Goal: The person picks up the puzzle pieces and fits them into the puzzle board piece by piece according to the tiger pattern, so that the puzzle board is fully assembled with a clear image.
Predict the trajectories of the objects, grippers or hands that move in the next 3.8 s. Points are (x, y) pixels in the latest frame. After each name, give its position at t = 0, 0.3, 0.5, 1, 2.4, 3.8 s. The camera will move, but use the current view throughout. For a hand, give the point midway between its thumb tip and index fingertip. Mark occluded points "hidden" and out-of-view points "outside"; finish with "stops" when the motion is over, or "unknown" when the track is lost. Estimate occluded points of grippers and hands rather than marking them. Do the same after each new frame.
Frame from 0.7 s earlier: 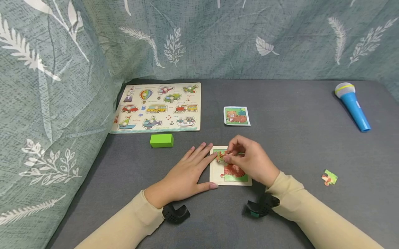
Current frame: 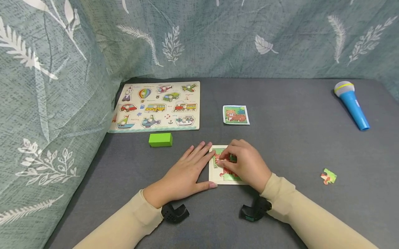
green and orange corner jigsaw piece: (329, 176) (329, 176) (329, 176) hidden (246, 163) (216, 175)
right hand: (210, 162) (211, 164) (211, 164) (250, 156) (233, 160) (213, 180)

